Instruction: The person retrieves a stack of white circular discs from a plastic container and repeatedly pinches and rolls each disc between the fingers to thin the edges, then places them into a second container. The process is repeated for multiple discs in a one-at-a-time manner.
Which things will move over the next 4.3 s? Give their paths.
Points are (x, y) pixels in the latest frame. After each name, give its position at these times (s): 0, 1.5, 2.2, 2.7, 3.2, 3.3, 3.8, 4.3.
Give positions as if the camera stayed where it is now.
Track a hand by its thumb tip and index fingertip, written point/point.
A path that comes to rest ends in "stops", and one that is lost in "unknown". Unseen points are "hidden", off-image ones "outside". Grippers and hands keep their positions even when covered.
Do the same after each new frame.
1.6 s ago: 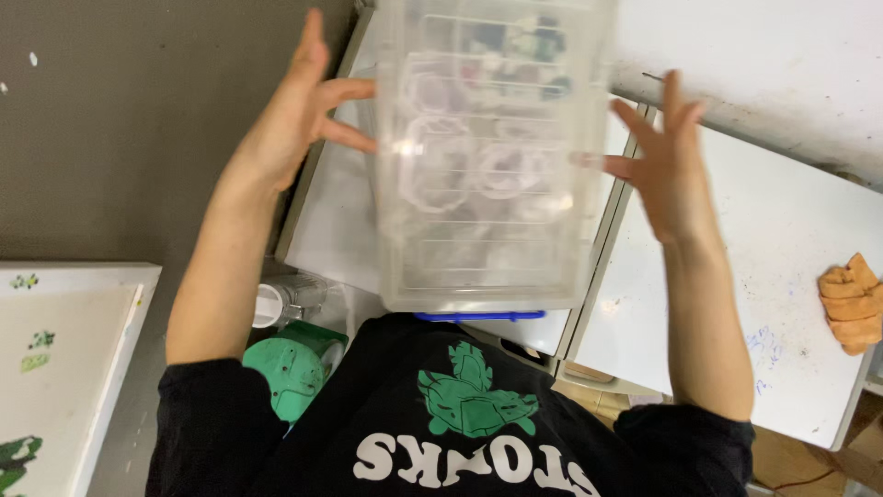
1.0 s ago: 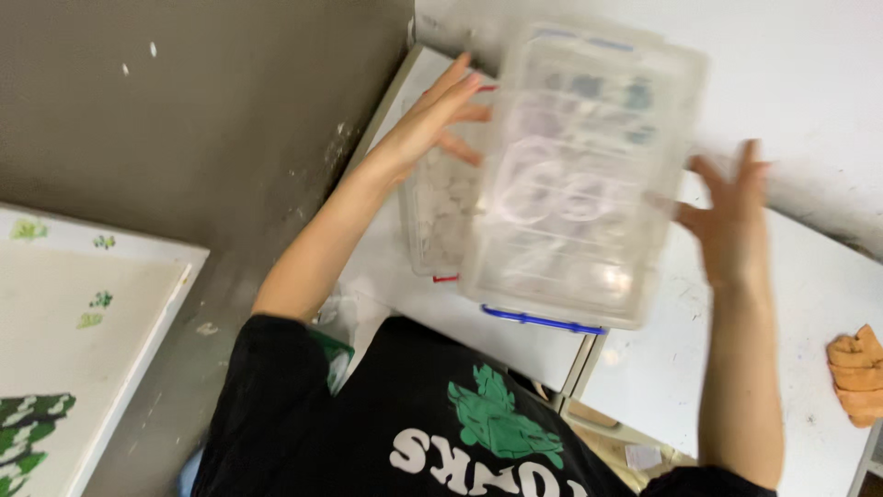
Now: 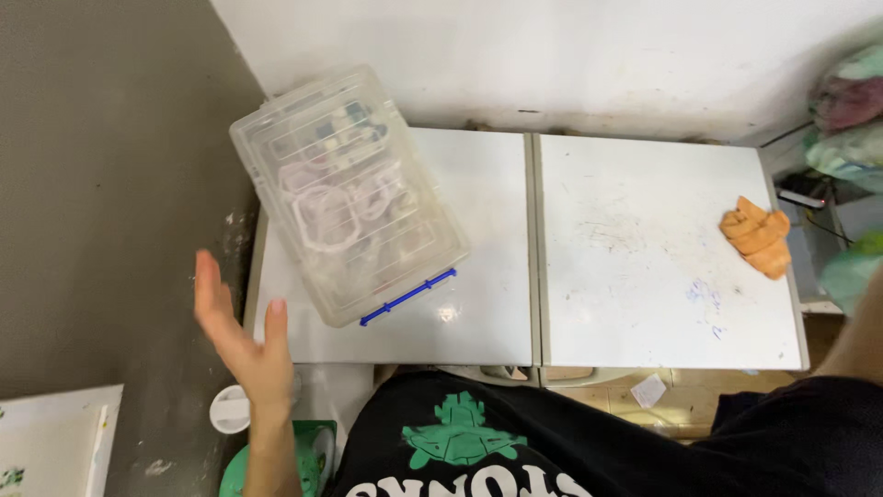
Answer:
left hand: (282, 298)/(206, 263) (533, 377)/(519, 324) outside outside outside outside outside outside

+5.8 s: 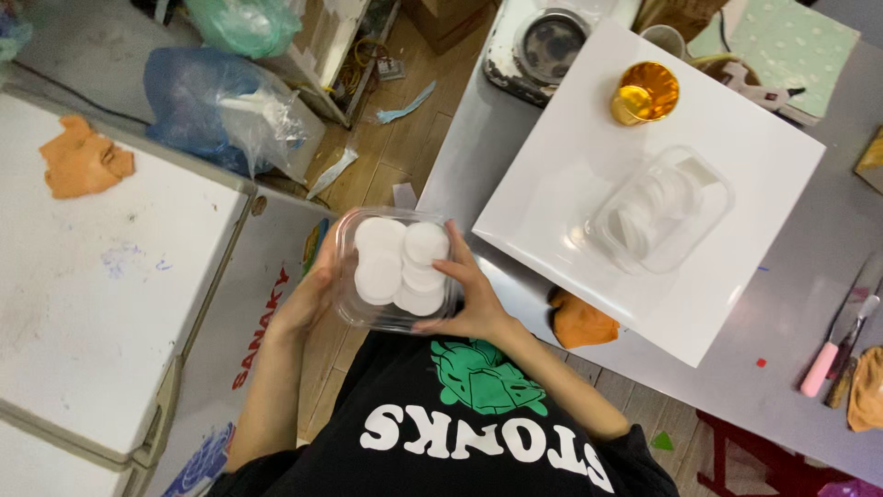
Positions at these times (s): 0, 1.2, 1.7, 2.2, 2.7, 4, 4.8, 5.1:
clear square tub of white discs: (396, 269) (427, 229) stops
clear square plastic lid: (393, 271) (440, 263) (431, 276) (425, 281) hidden (422, 286) stops
small stack of white discs: hidden hidden hidden (435, 223) (446, 269) (470, 324) (456, 278) (457, 286)
left hand: (342, 268)/(360, 202) (468, 218)/(487, 189) (445, 229)/(455, 206) (452, 247)/(455, 234) (438, 284)/(430, 269) (442, 242)/(463, 214) (447, 276)/(472, 272) (445, 303)/(473, 294)
right hand: (410, 331)/(426, 248) (459, 295)/(464, 262) (434, 275)/(439, 253) (428, 277)/(437, 260) (460, 279)/(461, 251) (474, 334)/(483, 314) (488, 271)/(480, 243) (486, 284)/(463, 247)

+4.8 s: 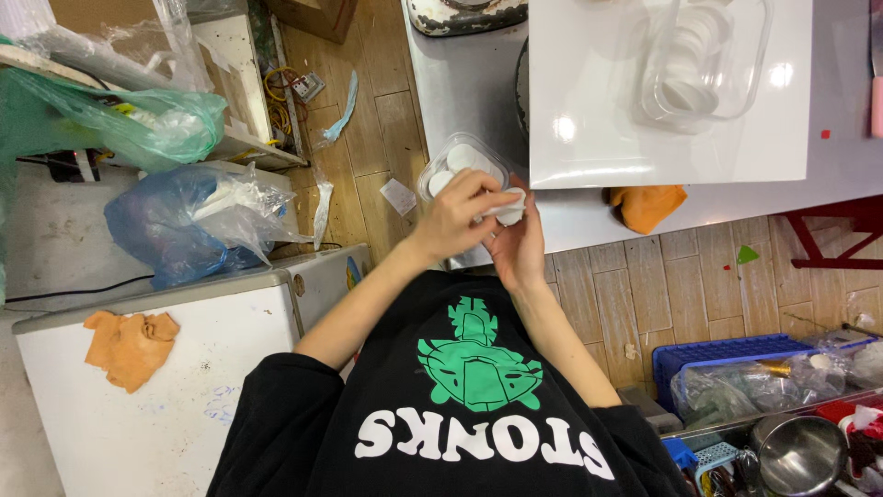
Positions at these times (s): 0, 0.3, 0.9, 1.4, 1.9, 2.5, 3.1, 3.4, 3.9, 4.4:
small stack of white discs: (508, 207) (511, 216) (509, 257) (559, 240) (601, 190) (592, 195) (532, 81) (564, 97) (563, 101) (579, 101)
thin white disc: hidden hidden hidden hidden hidden hidden (582, 175) (600, 186) (607, 186) (631, 172)
left hand: (499, 211)/(523, 190) (511, 237)/(534, 210) (505, 286)/(532, 230) (567, 259)/(579, 204) (613, 221)/(582, 182) (615, 234)/(612, 150) (529, 111)/(524, 75) (569, 142)/(549, 96) (558, 133)/(542, 82) (642, 201)/(629, 160)
right hand: (533, 181)/(507, 163) (533, 197)/(490, 179) (533, 231)/(482, 225) (572, 235)/(515, 213) (618, 193)/(555, 161) (602, 197)/(544, 183) (640, 172)/(598, 177) (628, 187)/(608, 181) (633, 189)/(619, 179) (642, 163)/(634, 171)

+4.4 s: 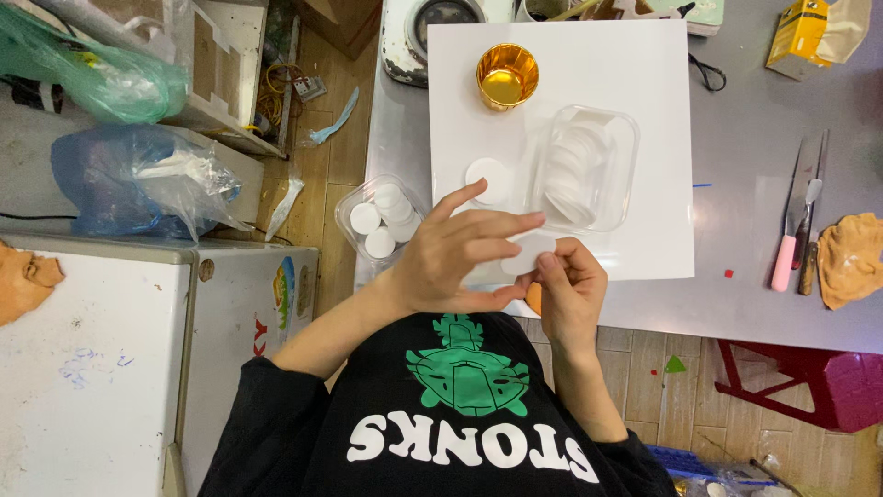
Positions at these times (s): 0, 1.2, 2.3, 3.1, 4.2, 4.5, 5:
thin white disc: (526, 260) (512, 276) (503, 253) (499, 251) (484, 248) (484, 253) (486, 259)
left hand: (519, 289)/(507, 248) (495, 295)/(476, 286) (488, 275)/(476, 244) (483, 250)/(469, 231) (473, 245)/(466, 235) (468, 248)/(468, 248) (477, 255)/(465, 243)
right hand: (546, 253)/(540, 259) (524, 294)/(504, 248) (502, 270)/(507, 241) (504, 255)/(507, 245) (489, 249)/(494, 246) (487, 258)/(495, 249) (489, 261)/(493, 253)

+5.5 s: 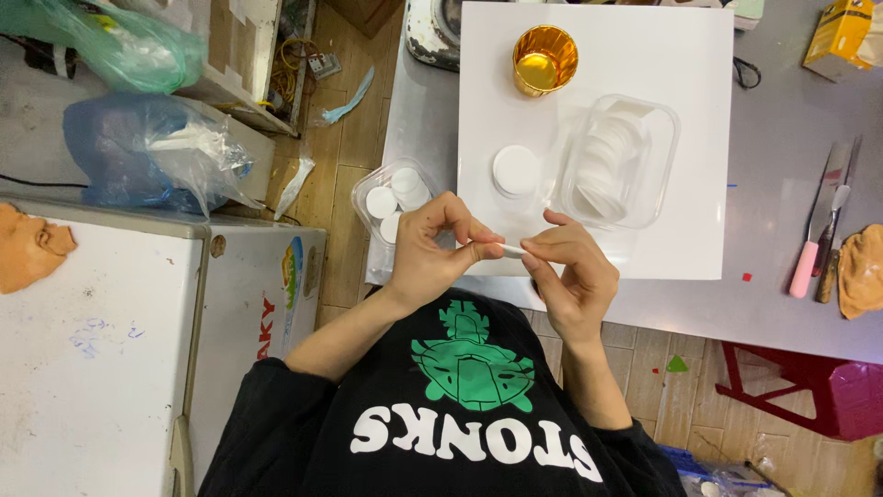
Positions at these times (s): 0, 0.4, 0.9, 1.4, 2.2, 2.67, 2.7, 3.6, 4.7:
thin white disc: (510, 250) (529, 267) (529, 281) (640, 214) (632, 205) (627, 222) stops
thin white disc: hidden hidden hidden hidden hidden hidden hidden (504, 164) (510, 191)
left hand: (501, 243)/(471, 237) (499, 251)/(496, 246) (499, 270)/(491, 260) (485, 251)/(488, 212) (474, 237)/(478, 210) (515, 207)/(509, 142) (517, 205)/(510, 138) (512, 189)/(505, 119) (518, 221)/(503, 151)
right hand: (527, 253)/(532, 246) (512, 264)/(525, 254) (500, 271)/(509, 265) (606, 207)/(614, 205) (631, 200)/(637, 200) (624, 215)/(654, 207) (625, 217)/(655, 211) (578, 250)/(590, 243) (532, 254)/(536, 233)

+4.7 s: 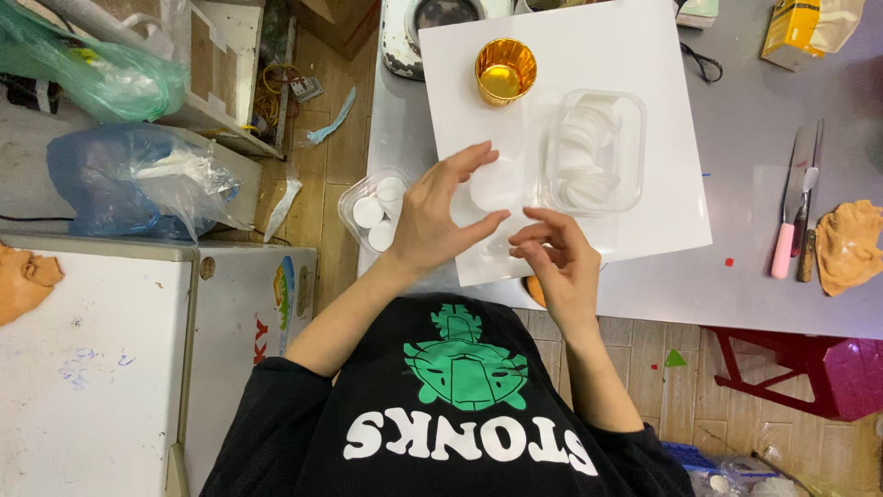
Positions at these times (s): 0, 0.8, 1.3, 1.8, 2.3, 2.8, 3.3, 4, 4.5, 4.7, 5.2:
thin white disc: (494, 184) (508, 255) (507, 259) (504, 244) (501, 237) (496, 246) (481, 242) (490, 249) (485, 259) (493, 254) (615, 186)
left hand: (505, 213)/(485, 145) (503, 281)/(485, 260) (498, 282)/(490, 262) (494, 269)/(489, 246) (484, 236)/(466, 209) (485, 248)/(473, 203) (481, 240)/(467, 211) (482, 248)/(480, 240) (481, 262)/(459, 245) (487, 254)/(456, 229) (482, 240)/(476, 222)
right hand: (521, 244)/(522, 224) (529, 263)/(490, 231) (521, 272)/(499, 239) (518, 263)/(511, 232) (499, 249)/(500, 239) (493, 253)/(495, 255) (487, 249)/(495, 241) (491, 247)/(502, 243) (496, 268)/(506, 259) (499, 264)/(506, 247) (633, 184)/(642, 179)

